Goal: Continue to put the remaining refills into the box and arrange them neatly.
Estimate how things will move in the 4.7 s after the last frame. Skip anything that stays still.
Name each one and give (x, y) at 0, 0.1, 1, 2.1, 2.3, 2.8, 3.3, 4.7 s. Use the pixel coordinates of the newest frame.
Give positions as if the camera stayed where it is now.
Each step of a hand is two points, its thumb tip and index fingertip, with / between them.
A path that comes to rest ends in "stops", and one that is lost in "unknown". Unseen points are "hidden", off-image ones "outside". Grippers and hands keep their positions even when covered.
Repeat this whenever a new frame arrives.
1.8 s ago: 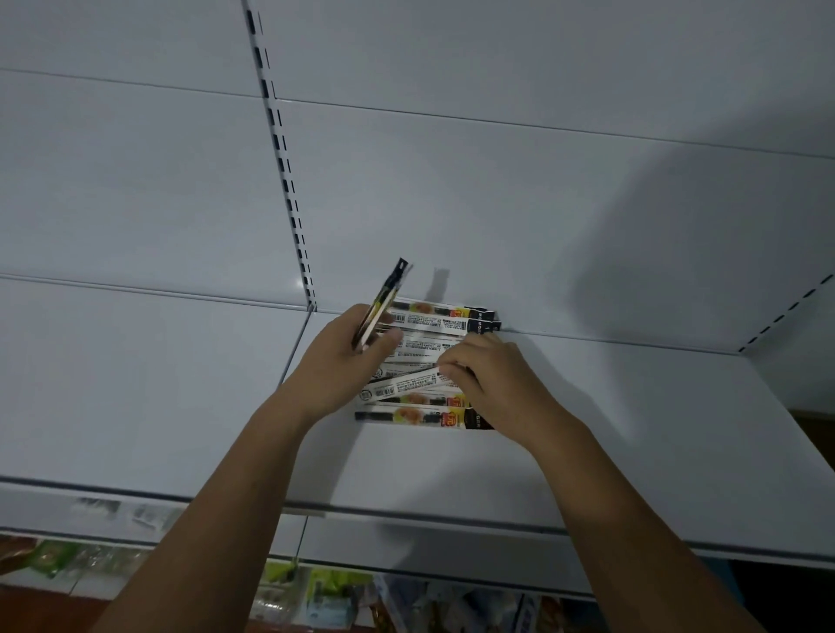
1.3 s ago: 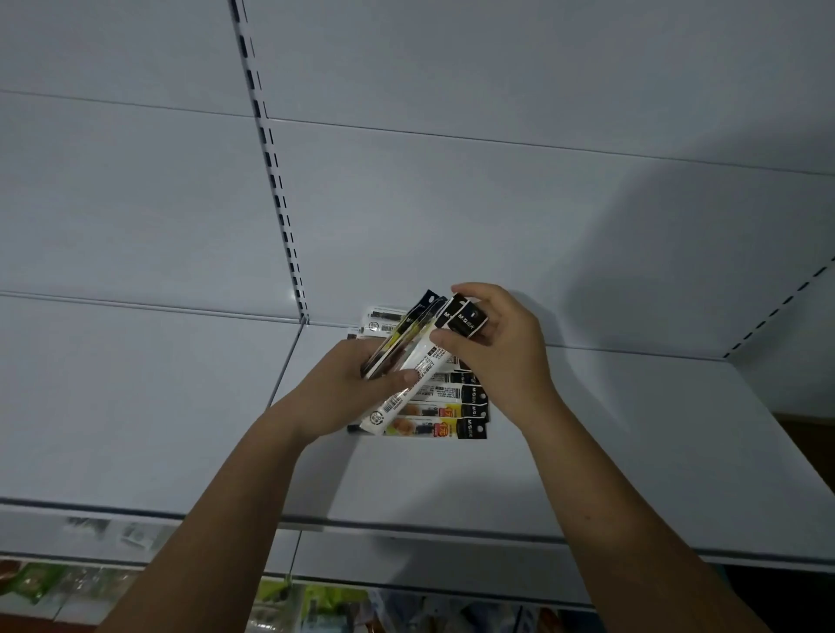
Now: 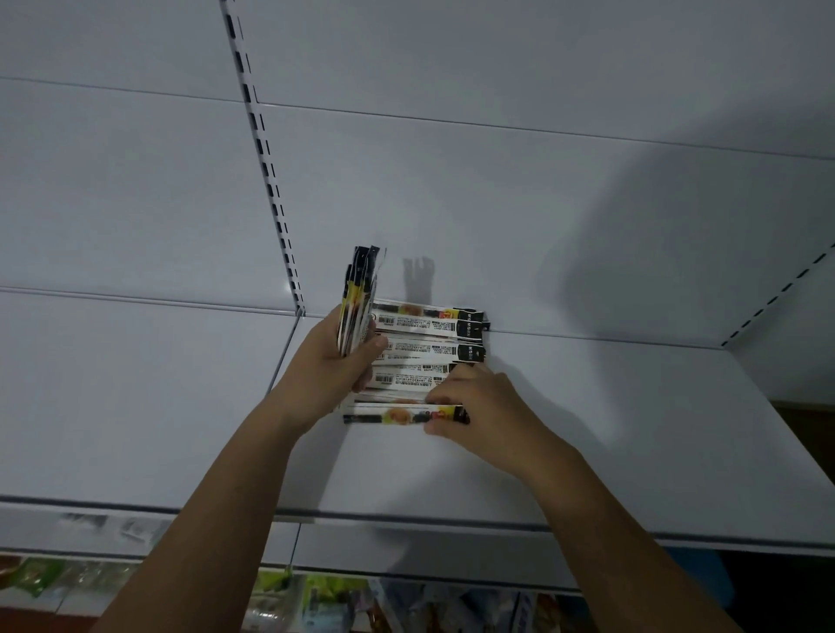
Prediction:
bunch of packaged pen refills: (356, 303) (363, 307) (395, 339) (57, 472) outside outside outside outside
pair of yellow-and-black refill packets: (406, 414) (407, 410) (448, 386) (235, 444) outside outside outside outside
left hand: (382, 337)/(373, 341) (384, 341)/(368, 353) (410, 389)/(406, 368) (51, 457)/(126, 459) outside outside unknown
right hand: (421, 426)/(422, 403) (425, 419)/(424, 404) (455, 390)/(460, 367) (242, 419)/(214, 440) outside outside outside outside

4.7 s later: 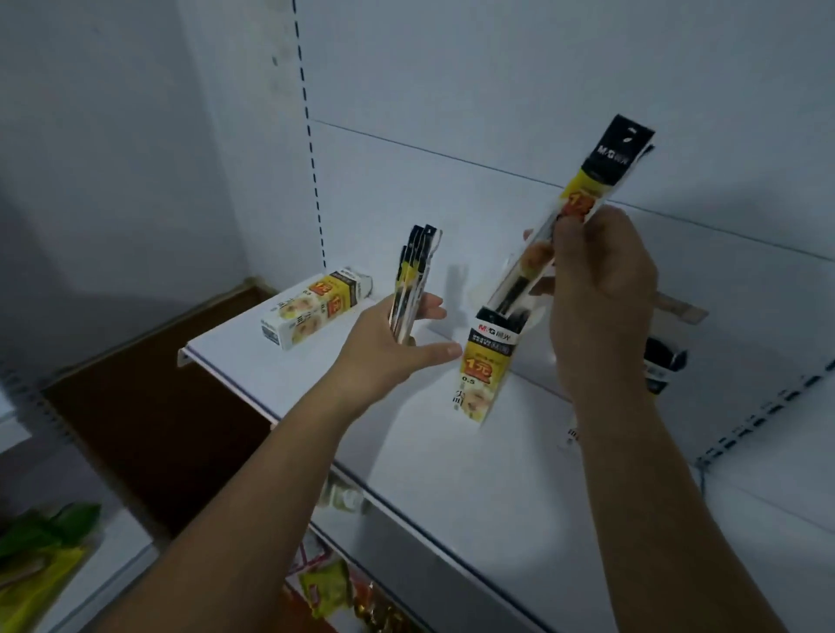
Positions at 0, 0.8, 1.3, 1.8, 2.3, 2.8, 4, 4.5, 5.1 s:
bunch of packaged pen refills: (411, 285) (465, 280) (472, 285) (471, 282) (431, 277) (371, 276) (463, 283) (425, 264) (421, 270)
pair of white-backed refill packets: hidden hidden hidden hidden hidden (391, 297) (572, 235) (511, 213) (479, 228)
pair of yellow-and-black refill packets: (569, 219) (549, 231) (522, 289) hidden hidden hidden hidden hidden hidden
open yellow-and-white refill box: (485, 365) (481, 348) (475, 344) (466, 333) (450, 311) (450, 311) (457, 326) (427, 307) (425, 309)
left hand: (459, 347)/(438, 307) (488, 344)/(488, 316) (491, 348)/(491, 322) (490, 344)/(492, 316) (435, 280)/(457, 288) (381, 294)/(393, 299) (481, 343)/(484, 297) (444, 311)/(448, 290) (440, 312)/(444, 296)
right hand: (572, 217)/(554, 236) (550, 229)/(546, 253) (506, 297)/(518, 317) (521, 276)/(508, 285) (517, 274)/(502, 286) (388, 299)/(397, 300) (569, 224)/(561, 222) (502, 211)/(505, 213) (474, 219)/(481, 231)

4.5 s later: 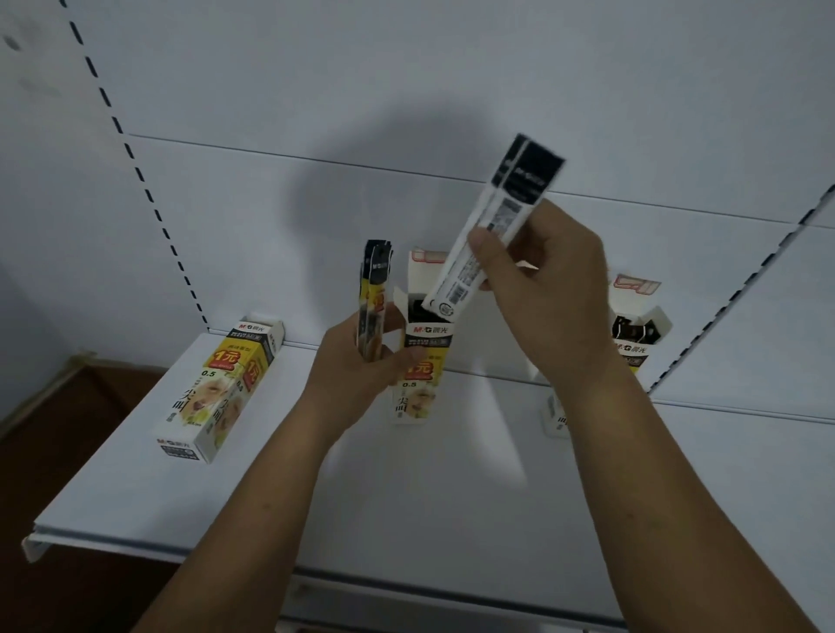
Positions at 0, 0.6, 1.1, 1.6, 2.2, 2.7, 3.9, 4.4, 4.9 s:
bunch of packaged pen refills: (373, 300) (370, 309) (373, 309) (372, 309) (367, 319) (327, 364) (371, 303) stops
pair of white-backed refill packets: (491, 232) (445, 252) (425, 287) (419, 311) hidden hidden hidden hidden hidden
pair of yellow-and-black refill packets: hidden hidden hidden hidden hidden (347, 362) (470, 243) (466, 235) (451, 238)
open yellow-and-white refill box: (421, 364) (416, 366) (417, 365) (418, 364) (420, 365) (422, 345) (420, 366) stops
left hand: (416, 350)/(408, 323) (411, 352)/(406, 331) (413, 350)/(407, 327) (413, 349)/(404, 327) (407, 347)/(393, 324) (331, 369)/(356, 392) (421, 347)/(408, 329) stops
right hand: (480, 232)/(480, 232) (439, 243)/(443, 253) (427, 264)/(426, 261) (420, 301)/(416, 307) (443, 280)/(435, 289) (371, 371)/(368, 362) (473, 213)/(472, 228) (468, 208)/(471, 225) (435, 242)/(449, 232)

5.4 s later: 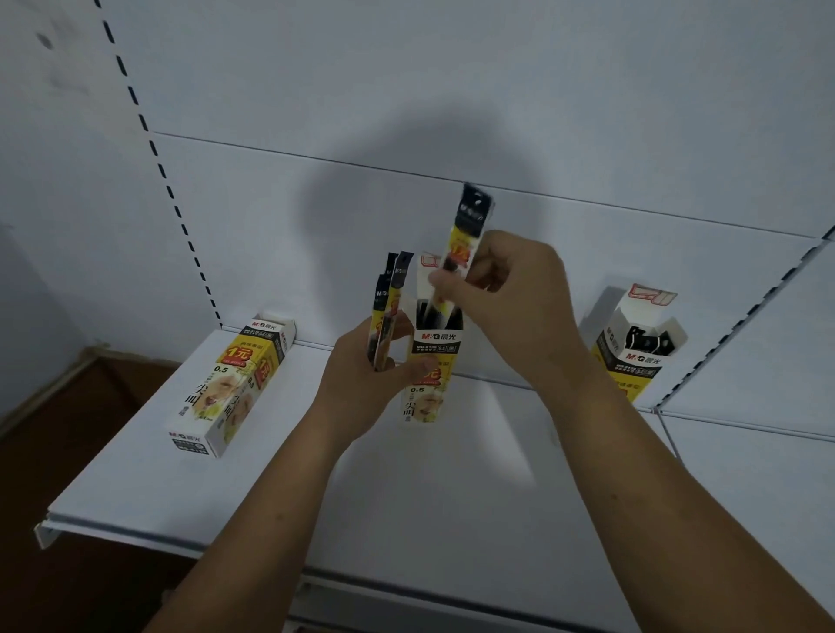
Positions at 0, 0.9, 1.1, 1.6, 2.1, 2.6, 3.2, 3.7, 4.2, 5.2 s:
bunch of packaged pen refills: (388, 311) (388, 311) (389, 311) (385, 312) (387, 311) (388, 313) (389, 313) (389, 314) (388, 311) (375, 290)
pair of yellow-and-black refill packets: (457, 258) (461, 265) (451, 276) (428, 280) (433, 307) (433, 314) (429, 318) (435, 317) (431, 315) hidden
left hand: (433, 352)/(420, 328) (434, 354)/(423, 331) (434, 352)/(422, 330) (429, 354)/(418, 333) (430, 356)/(422, 327) (430, 357)/(423, 332) (430, 358)/(420, 337) (431, 358)/(417, 340) (431, 353)/(424, 330) (384, 282)/(409, 324)
right hand: (437, 274)/(449, 274) (454, 275)/(449, 287) (438, 308)/(444, 314) (433, 284)/(429, 248) (427, 311)/(411, 312) (438, 304)/(426, 296) (436, 311)/(424, 327) (441, 294)/(433, 290) (437, 296)/(425, 316) (410, 277)/(400, 284)

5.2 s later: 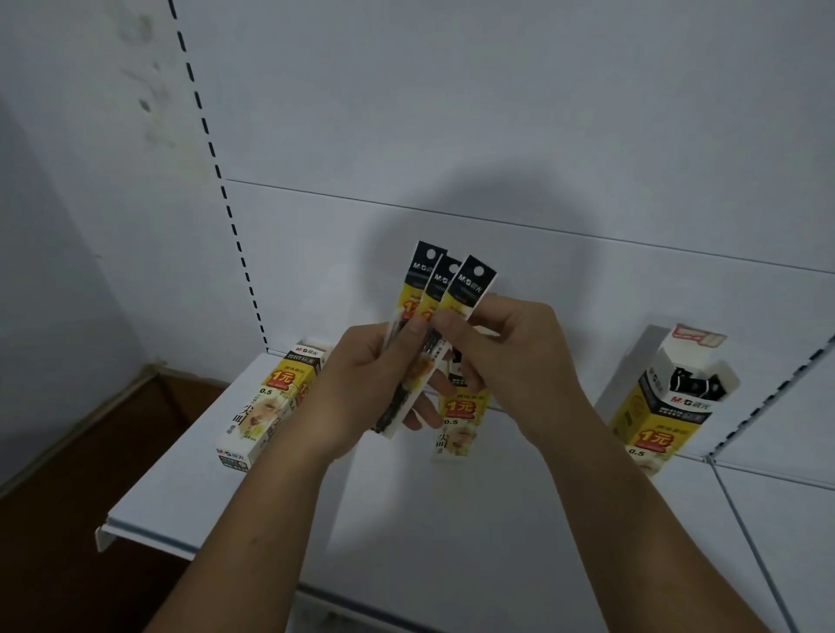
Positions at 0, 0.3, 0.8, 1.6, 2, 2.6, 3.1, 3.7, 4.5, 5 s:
bunch of packaged pen refills: (412, 324) (429, 310) (412, 320) (426, 337) stops
pair of yellow-and-black refill packets: (436, 337) (457, 323) (536, 259) (516, 276) (542, 264) (535, 272) (531, 272) (504, 290) (478, 331) (476, 339)
left hand: (421, 316)/(444, 357) (429, 305)/(461, 352) (462, 370)/(442, 333) (471, 383)/(465, 360) (468, 385)/(465, 360) stops
right hand: (446, 312)/(436, 318) (467, 300)/(461, 305) (542, 242)/(540, 249) (522, 260)/(525, 263) (546, 251)/(545, 243) (537, 260)/(536, 250) (533, 256)/(534, 251) (506, 293)/(497, 287) (474, 335)/(467, 327) (469, 338)/(469, 341)

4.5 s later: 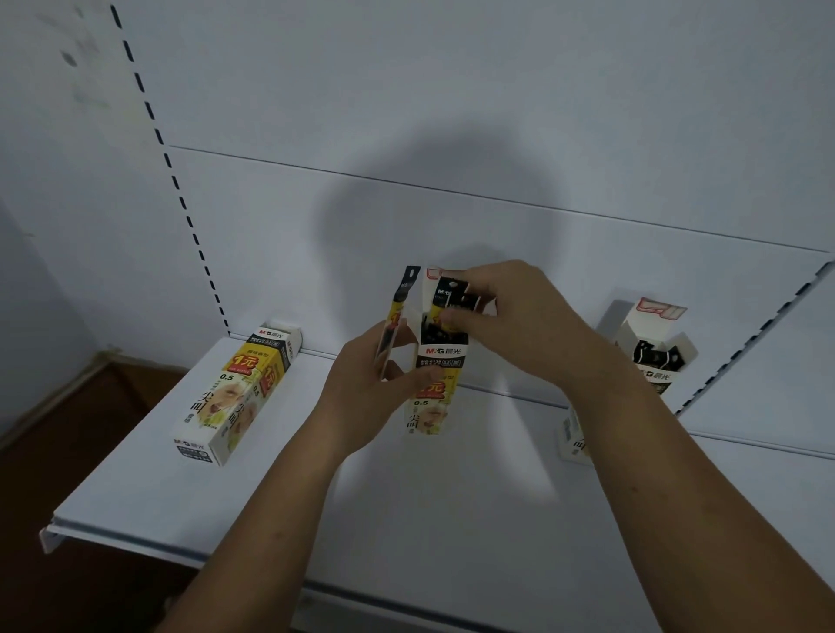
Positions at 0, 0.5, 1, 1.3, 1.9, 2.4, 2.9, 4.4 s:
bunch of packaged pen refills: (395, 318) (394, 320) (396, 320) (397, 321) (397, 320) (392, 318) (385, 293) (654, 354)
pair of yellow-and-black refill packets: (447, 308) (445, 317) (442, 320) (440, 321) (442, 321) (440, 328) hidden hidden
left hand: (436, 364)/(432, 338) (435, 366)/(430, 340) (435, 366)/(430, 338) (434, 366)/(433, 334) (434, 367)/(431, 335) (433, 365)/(426, 336) (373, 306)/(399, 330) (621, 404)/(617, 355)
right hand: (443, 312)/(437, 304) (439, 316)/(438, 319) (444, 313)/(435, 307) (442, 312)/(427, 300) (444, 301)/(438, 308) (459, 290)/(442, 307) (484, 280)/(465, 281) (668, 345)/(658, 344)

